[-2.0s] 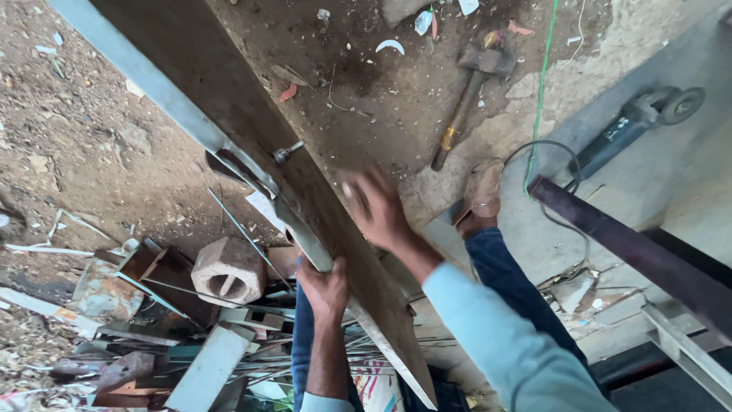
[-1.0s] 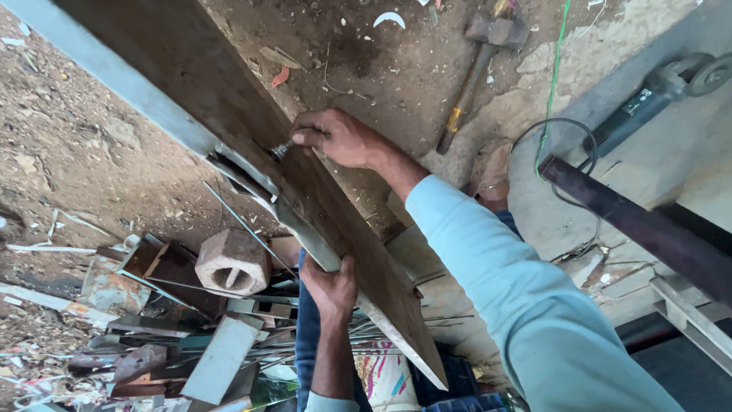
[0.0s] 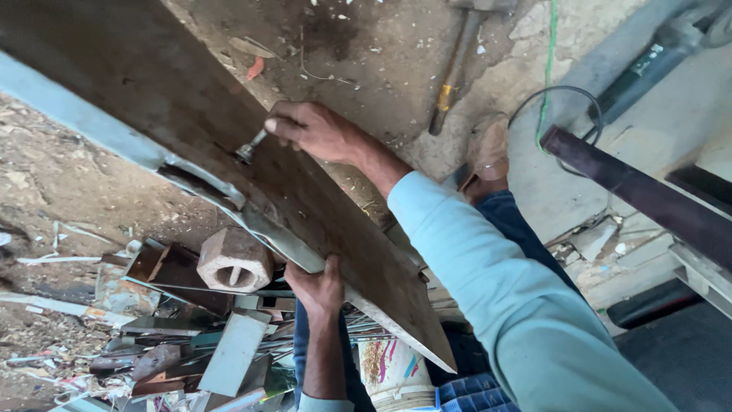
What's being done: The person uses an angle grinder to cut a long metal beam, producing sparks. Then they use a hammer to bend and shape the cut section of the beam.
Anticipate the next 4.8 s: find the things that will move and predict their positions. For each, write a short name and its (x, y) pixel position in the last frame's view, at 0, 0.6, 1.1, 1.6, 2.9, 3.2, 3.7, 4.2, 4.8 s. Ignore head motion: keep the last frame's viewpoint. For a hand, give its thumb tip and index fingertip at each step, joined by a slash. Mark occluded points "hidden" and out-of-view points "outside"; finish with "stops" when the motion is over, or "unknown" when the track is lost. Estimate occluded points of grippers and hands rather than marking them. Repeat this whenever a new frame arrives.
long metal panel with pale blue edge: (234, 177) (250, 187) (216, 198) (245, 189) (213, 196) (226, 189) (232, 185) (233, 183) (224, 188)
angle grinder: (654, 62) (654, 62) (672, 60) outside (288, 229) (276, 237) (299, 213) (272, 240) (285, 226)
small silver metal handle: (252, 145) (242, 158) (242, 158) (242, 158) (242, 158) (242, 158) (242, 158) hidden hidden
rusty metal latch plate: hidden hidden hidden hidden (179, 204) (195, 196) (207, 190) (208, 193) (190, 203)
left hand: (331, 254)/(315, 244) (329, 256)/(305, 241) (316, 269)/(292, 258) (322, 260)/(303, 247) (338, 297)/(302, 246) (355, 282)/(320, 252) (345, 279)/(321, 252) (324, 275)/(272, 253) (294, 284)/(296, 261)
right hand: (273, 125)/(279, 132) (580, 96)/(604, 78) (628, 81)/(655, 80) (632, 40)/(669, 29) (329, 255)/(325, 221) (348, 231)/(311, 219) (354, 191)/(335, 192) (304, 251)/(313, 199) (291, 229)/(307, 181)

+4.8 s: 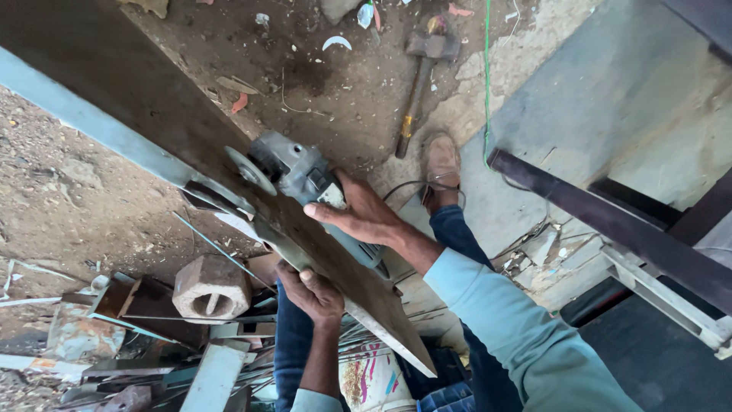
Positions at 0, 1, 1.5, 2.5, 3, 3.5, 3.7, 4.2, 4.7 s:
long metal panel with pale blue edge: (234, 183) (245, 182) (252, 190) (248, 196) (245, 187) stops
angle grinder: (318, 195) (329, 203) (336, 202) (329, 201) (326, 197) (324, 199) (328, 198) stops
rusty metal latch plate: (201, 198) (228, 184) (227, 176) (206, 190) (229, 193) (230, 186) stops
left hand: (308, 272)/(303, 255) (311, 269)/(315, 262) (307, 268)/(315, 268) (305, 282)/(309, 261) (302, 274)/(316, 267) stops
right hand: (309, 213)/(314, 175) (319, 219)/(327, 199) (325, 216)/(334, 190) (319, 217)/(330, 186) (318, 220)/(331, 191) (311, 215)/(320, 189) (311, 214)/(318, 192) (315, 210)/(319, 189) (317, 208)/(321, 188)

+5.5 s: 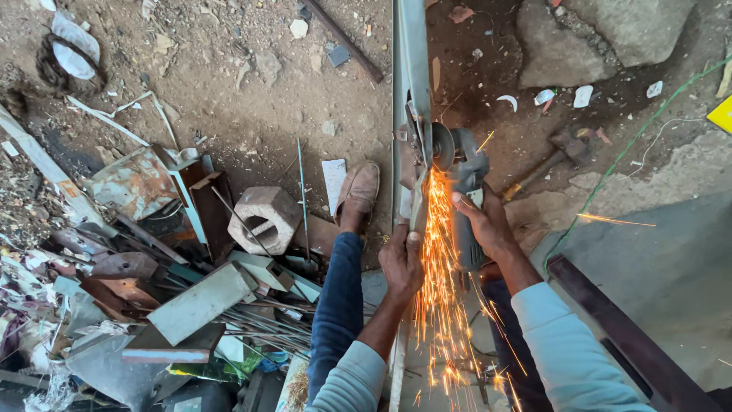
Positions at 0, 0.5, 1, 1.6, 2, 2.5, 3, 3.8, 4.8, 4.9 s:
long metal panel with pale blue edge: (419, 143) (419, 145) (422, 144) (422, 144) (423, 141) (422, 135) (402, 146) (431, 143) (451, 161) (446, 158)
angle grinder: (467, 189) (467, 189) (468, 185) (466, 182) (467, 181) (456, 206) (501, 199) (684, 246) (699, 258) (694, 257)
rusty metal latch plate: (409, 137) (410, 140) (412, 139) (415, 141) (417, 140) (312, 94) stops
left hand: (413, 233)/(412, 225) (413, 233)/(412, 241) (414, 232)/(413, 239) (415, 231)/(415, 235) (415, 229)/(416, 221) (414, 220)/(410, 217) (399, 217)/(398, 223) (457, 221)/(437, 219) (467, 237)/(458, 221) (461, 241)/(453, 217)
right hand: (457, 196)/(457, 185) (457, 197)/(457, 186) (455, 196)/(456, 185) (457, 196)/(456, 185) (457, 196)/(456, 181) (451, 208)/(455, 200) (527, 200)/(497, 206) (663, 255)/(644, 244) (682, 251)/(672, 256) (685, 253)/(674, 258)

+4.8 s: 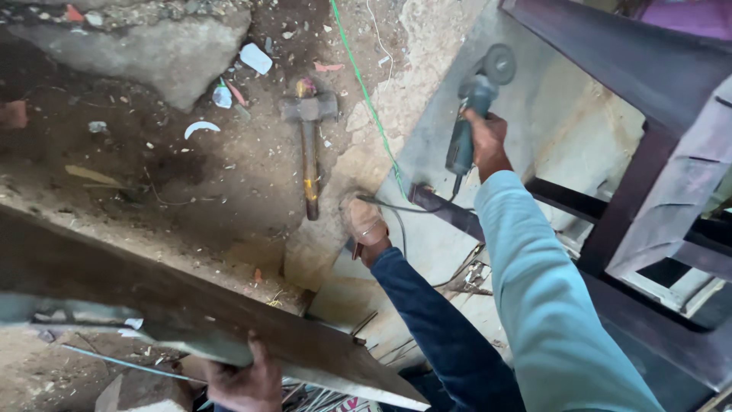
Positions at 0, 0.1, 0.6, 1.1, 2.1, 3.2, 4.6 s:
long metal panel with pale blue edge: (149, 309) (143, 309) (127, 308) (99, 316) (72, 333) (50, 343) hidden
angle grinder: (474, 109) (476, 105) (473, 82) (457, 102) stops
left hand: (250, 337)/(228, 333) (252, 341)/(222, 331) (263, 341)/(247, 340) (236, 376)/(214, 368) (173, 409)/outside outside unknown
right hand: (462, 111)/(464, 115) (470, 102)/(472, 109) (468, 80)/(484, 90) (237, 219)/(227, 192) (154, 187)/(155, 168) (280, 301)/(282, 288) outside

